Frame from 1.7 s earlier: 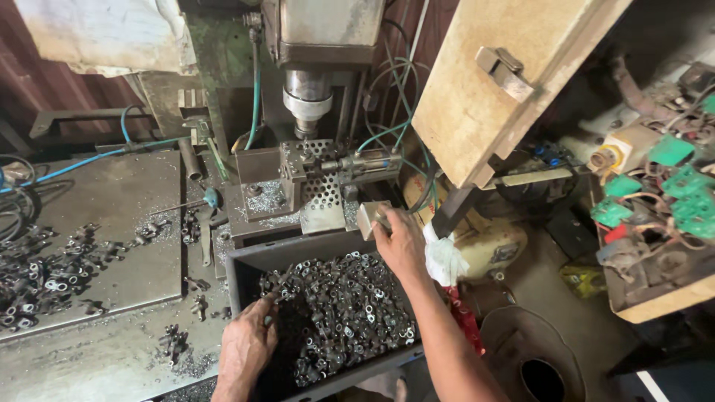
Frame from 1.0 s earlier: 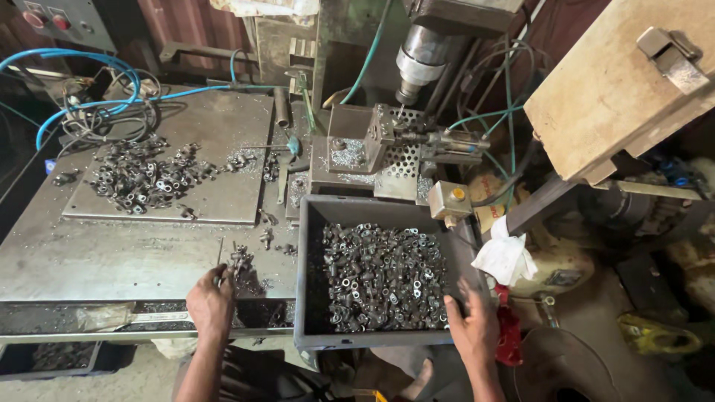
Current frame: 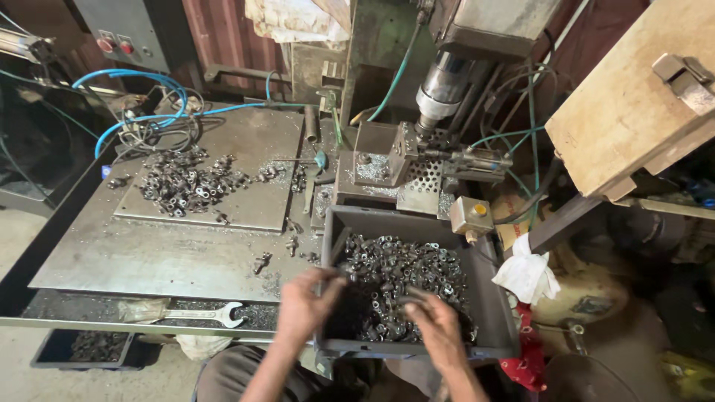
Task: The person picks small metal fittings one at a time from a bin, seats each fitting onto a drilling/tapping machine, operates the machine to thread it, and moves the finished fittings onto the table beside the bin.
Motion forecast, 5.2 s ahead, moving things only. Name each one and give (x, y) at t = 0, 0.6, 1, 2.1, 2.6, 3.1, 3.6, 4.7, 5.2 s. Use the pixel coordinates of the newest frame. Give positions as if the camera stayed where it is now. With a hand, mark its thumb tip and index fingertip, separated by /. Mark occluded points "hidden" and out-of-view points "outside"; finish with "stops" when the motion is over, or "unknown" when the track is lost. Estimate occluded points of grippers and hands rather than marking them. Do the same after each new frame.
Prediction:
thin metal pick with teal handle: (333, 279) (371, 272) (360, 270) (386, 176) (366, 224) (349, 264) (359, 259) stops
small dark metal fitting: (341, 276) (438, 301) (494, 302) (500, 301) (497, 303) (469, 269) (416, 177) (418, 195) (413, 212)
left hand: (343, 281)/(337, 273) (360, 307)/(367, 288) (347, 308)/(357, 283) (388, 181)/(391, 174) (398, 153)/(391, 161) (353, 266)/(354, 258) (350, 274)/(356, 258) stops
right hand: (409, 306)/(409, 288) (444, 301)/(440, 291) (492, 307)/(495, 298) (493, 313)/(500, 308) (489, 316)/(491, 309) (469, 273)/(470, 266) (418, 173)/(419, 173) (426, 197)/(426, 195) (416, 225)/(414, 220)

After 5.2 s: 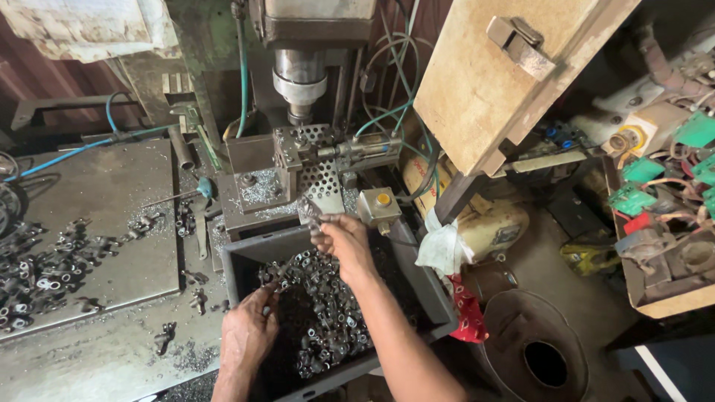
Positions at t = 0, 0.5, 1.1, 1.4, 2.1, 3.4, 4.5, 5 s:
thin metal pick with teal handle: (276, 281) (275, 283) (273, 286) (275, 275) (155, 315) (304, 301) (292, 307) (275, 181)
small dark metal fitting: (313, 220) (313, 172) (305, 154) stops
small dark metal fitting: (164, 337) (164, 337) (164, 337) (164, 337) (168, 328) (301, 329) (428, 267) (425, 272)
left hand: (268, 309)/(274, 285) (269, 311)/(273, 288) (271, 310)/(273, 285) (273, 300)/(276, 282) (174, 326)/(166, 316) (300, 326)/(306, 314) (290, 325)/(285, 312) (274, 192)/(272, 183)
right hand: (325, 228)/(321, 223) (321, 173)/(324, 169) (321, 186)/(325, 168) (375, 205)/(383, 185) (386, 302)/(395, 278) (308, 340)/(304, 317) (433, 269)/(431, 260) (418, 279)/(420, 272)

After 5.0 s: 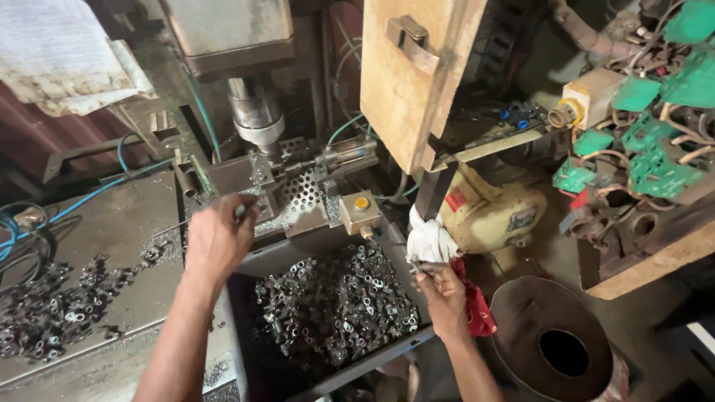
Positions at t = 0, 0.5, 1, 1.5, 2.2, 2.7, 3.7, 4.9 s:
thin metal pick with teal handle: (255, 200) (272, 177) (255, 250) (278, 292) (278, 288) (256, 286) (199, 317) (280, 324)
small dark metal fitting: (422, 269) (412, 274) (410, 266) (302, 190) (282, 168) stops
small dark metal fitting: (204, 318) (204, 318) (204, 318) (204, 318) (204, 318) (204, 318) (209, 326) (304, 323)
left hand: (254, 210)/(253, 201) (253, 182)/(255, 188) (262, 255)/(263, 246) (272, 315)/(275, 296) (273, 313)/(274, 295) (257, 296)/(254, 285) (206, 331)/(211, 325) (289, 334)/(284, 322)
right hand: (420, 276)/(422, 268) (415, 284)/(414, 276) (412, 271)/(412, 262) (311, 188)/(313, 185) (339, 217)/(342, 196) (365, 219)/(373, 189) (378, 315)/(382, 298) (320, 342)/(316, 307)

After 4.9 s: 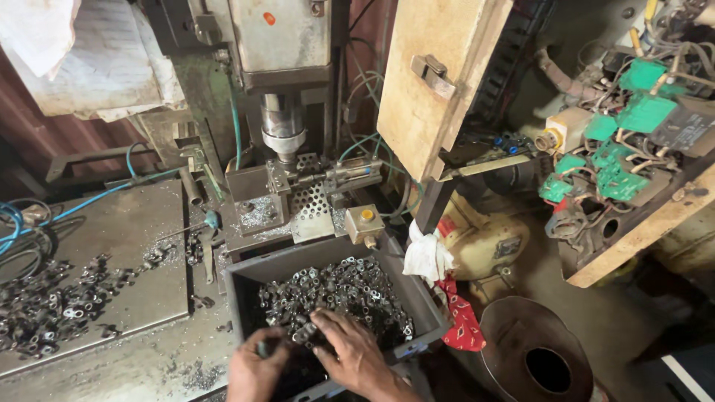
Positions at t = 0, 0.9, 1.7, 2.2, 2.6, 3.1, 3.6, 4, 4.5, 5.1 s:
thin metal pick with teal handle: (277, 335) (291, 339) (290, 191) (264, 219) (293, 188) (263, 295) (281, 303) (281, 299) (280, 297) (195, 340)
small dark metal fitting: (304, 332) (400, 297) (400, 305) (400, 300) (402, 303) (401, 290) (308, 201) (304, 189) (292, 184) (292, 184)
left hand: (286, 346)/(280, 334) (295, 350)/(292, 331) (275, 200)/(271, 203) (267, 223)/(269, 217) (282, 198)/(276, 199) (267, 297)/(266, 287) (276, 329)/(281, 309) (276, 328)/(280, 308) (277, 326)/(280, 303) (203, 338)/(199, 329)
right hand: (320, 351)/(318, 315) (401, 306)/(403, 292) (401, 311)/(401, 304) (401, 306)/(401, 299) (401, 308)/(403, 302) (396, 298)/(395, 291) (315, 200)/(316, 197) (306, 189)/(308, 186) (365, 227)/(370, 209) (375, 325)/(380, 299)

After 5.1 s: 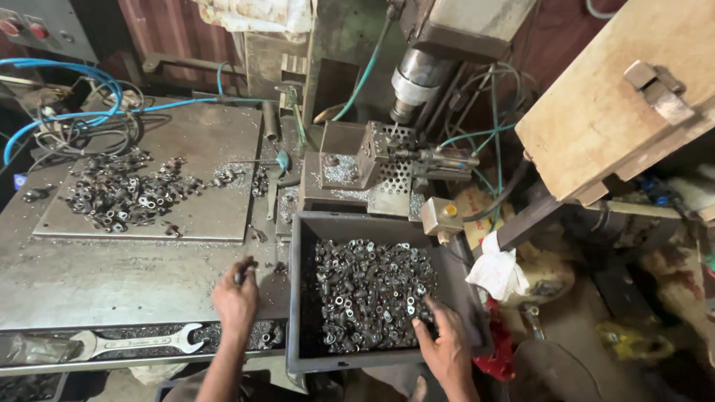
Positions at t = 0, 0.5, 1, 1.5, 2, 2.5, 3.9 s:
thin metal pick with teal handle: (242, 266) (256, 231) (251, 264) (245, 258) (266, 276) (373, 286) (374, 154)
small dark metal fitting: (258, 234) (252, 234) (246, 271) (245, 271) (276, 271) (377, 303) (456, 316)
left hand: (250, 266)/(248, 257) (255, 242)/(262, 240) (245, 287)/(252, 280) (242, 275)/(247, 272) (272, 278)/(271, 266) (364, 319)/(370, 299) (365, 160)/(363, 157)
right hand: (417, 316)/(429, 294) (415, 321)/(422, 306) (411, 316)/(418, 302) (410, 314)/(417, 299) (391, 314)/(393, 294) (373, 305)/(368, 291) (433, 319)/(438, 310)

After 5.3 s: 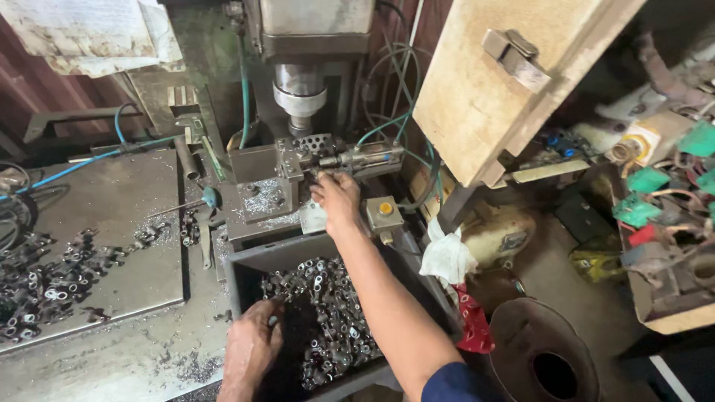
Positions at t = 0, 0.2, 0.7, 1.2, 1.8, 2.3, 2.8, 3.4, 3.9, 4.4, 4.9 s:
thin metal pick with teal handle: (279, 298) (281, 296) (278, 291) (278, 275) (121, 303) (86, 310) (182, 351) (329, 306) (304, 309) (266, 269) (291, 169)
small dark metal fitting: (317, 175) (314, 169) (308, 165) stops
small dark metal fitting: (97, 314) (97, 314) (97, 314) (97, 314) (92, 319) (99, 317) (193, 337) (332, 344) (335, 339) (424, 284) (411, 298)
left hand: (277, 320)/(277, 304) (277, 322)/(280, 303) (279, 312)/(279, 296) (272, 302)/(275, 282) (111, 315)/(107, 315) (102, 321)/(103, 331) (189, 351)/(187, 343) (329, 352)/(328, 339) (308, 334)/(305, 320) (280, 268)/(274, 266) (273, 174)/(272, 180)
right hand: (321, 174)/(323, 174) (316, 170)/(318, 168) (371, 217)/(384, 197) (369, 247)/(385, 219) (348, 345)/(352, 321) (351, 349)/(355, 328) (344, 342)/(347, 320) (341, 347)/(335, 322) (343, 344)/(343, 329) (414, 291)/(416, 286) (404, 305)/(408, 301)

